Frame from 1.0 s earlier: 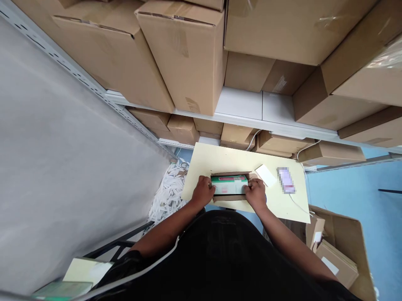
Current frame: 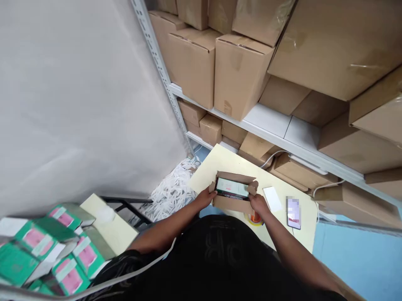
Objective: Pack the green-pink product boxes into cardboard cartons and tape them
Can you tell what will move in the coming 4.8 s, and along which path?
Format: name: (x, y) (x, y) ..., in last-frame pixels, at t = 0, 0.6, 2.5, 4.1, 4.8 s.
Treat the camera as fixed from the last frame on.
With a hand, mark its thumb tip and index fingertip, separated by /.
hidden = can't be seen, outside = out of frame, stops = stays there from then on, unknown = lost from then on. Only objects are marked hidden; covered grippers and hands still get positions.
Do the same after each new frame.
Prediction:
green-pink product box: (232, 188) (192, 212) outside outside (199, 218)
small brown cardboard carton: (233, 193) (197, 226) outside outside (199, 230)
crumpled white packing paper: hidden hidden outside outside (203, 213)
right hand: (249, 194)/(249, 199) (216, 198)/(219, 201) outside outside (221, 230)/(222, 234)

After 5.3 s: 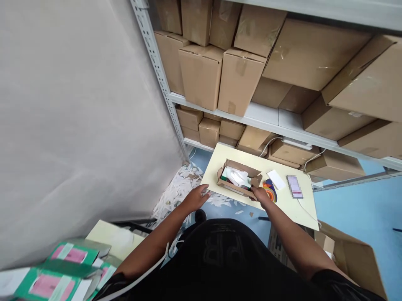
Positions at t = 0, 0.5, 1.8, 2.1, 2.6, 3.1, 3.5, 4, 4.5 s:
green-pink product box: (236, 178) (241, 170) hidden hidden hidden hidden hidden hidden hidden
small brown cardboard carton: (239, 181) (238, 169) (238, 169) (239, 169) (240, 169) (236, 169) (232, 170) (233, 174) (234, 170)
crumpled white packing paper: (237, 176) (235, 167) hidden hidden hidden hidden hidden hidden hidden
blue-orange tape dispenser with yellow tape: (269, 190) (269, 190) (269, 190) (265, 192) (268, 177) (241, 162) (236, 163) stops
left hand: (210, 194)/(209, 185) (224, 176)/(227, 164) (229, 168)/(229, 166) (228, 170)/(231, 170) (234, 163)/(234, 166) (233, 160)/(235, 164) (222, 159)/(223, 162) (220, 168)/(219, 167) (231, 176)/(231, 162)
right hand: (250, 186)/(249, 191) (257, 176)/(254, 176) (249, 175)/(246, 170) (268, 190)/(272, 188) (271, 179)/(274, 172) (249, 168)/(246, 157) (245, 169)/(241, 157) stops

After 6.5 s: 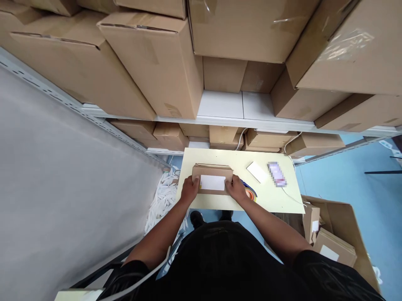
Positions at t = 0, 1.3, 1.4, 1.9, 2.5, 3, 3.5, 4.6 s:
small brown cardboard carton: (212, 180) (209, 174) (209, 174) (207, 174) (203, 171) (211, 170) (213, 169) (215, 170)
blue-orange tape dispenser with yellow tape: (249, 191) (242, 196) (242, 203) (221, 211) (221, 199) (229, 175) (221, 207) (220, 207)
right hand: (227, 181)/(227, 180) (249, 201)/(249, 188) (248, 207)/(249, 194) (227, 218)/(229, 206) (227, 203)/(227, 194) (233, 181)/(234, 175) (226, 211)/(227, 202) (225, 212)/(225, 206)

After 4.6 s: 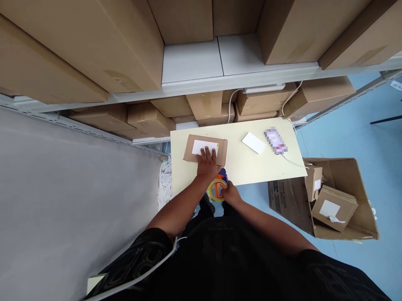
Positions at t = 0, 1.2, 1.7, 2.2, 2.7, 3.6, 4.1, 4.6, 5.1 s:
small brown cardboard carton: (205, 150) (204, 154) (200, 156) (201, 156) (200, 157) (202, 161) stops
blue-orange tape dispenser with yellow tape: (219, 186) (226, 172) (229, 181) (216, 188) (240, 186) (243, 87) (214, 61) (216, 56) (216, 56)
left hand: (223, 166)/(213, 149) (216, 178)/(214, 162) (214, 171)/(212, 154) (212, 169)/(212, 155) (211, 168)/(212, 155) (193, 176)/(189, 160) (193, 180)/(190, 161) (188, 176)/(182, 159) (184, 169)/(187, 162)
right hand: (224, 190)/(224, 184) (230, 175)/(230, 170) (236, 185)/(236, 177) (219, 185)/(214, 178) (247, 187)/(243, 178) (249, 95)/(250, 89) (220, 69)/(229, 64) unknown

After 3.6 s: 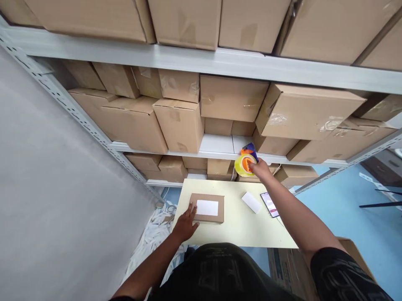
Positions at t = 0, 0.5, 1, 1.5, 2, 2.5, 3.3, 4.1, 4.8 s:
blue-orange tape dispenser with yellow tape: (246, 161) (231, 145) stops
left hand: (196, 223)/(197, 206) (195, 227)/(197, 207) (191, 222)/(190, 204) (192, 213)/(195, 207) (197, 197)/(196, 198) (257, 209)/(253, 208) (252, 209)/(251, 210) (246, 195)/(243, 195) (248, 198)/(244, 195)
right hand: (249, 165)/(250, 161) (233, 148)/(238, 146) unknown

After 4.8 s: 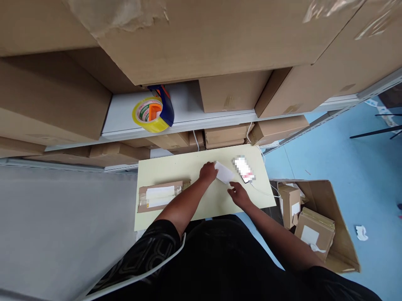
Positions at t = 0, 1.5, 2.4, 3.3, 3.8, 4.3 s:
white label sheet: (224, 173) (223, 174) (247, 192) (162, 230) (120, 257) (97, 287)
left hand: (217, 170)/(214, 167) (233, 190)/(232, 189) (225, 176)/(226, 169) (133, 231)/(144, 222) (114, 268)/(128, 254) outside/(83, 295)
right hand: (229, 190)/(229, 184) (236, 183)/(236, 191) (254, 193)/(254, 200) (171, 232)/(178, 216) (116, 271)/(132, 250) (90, 275)/(122, 247)

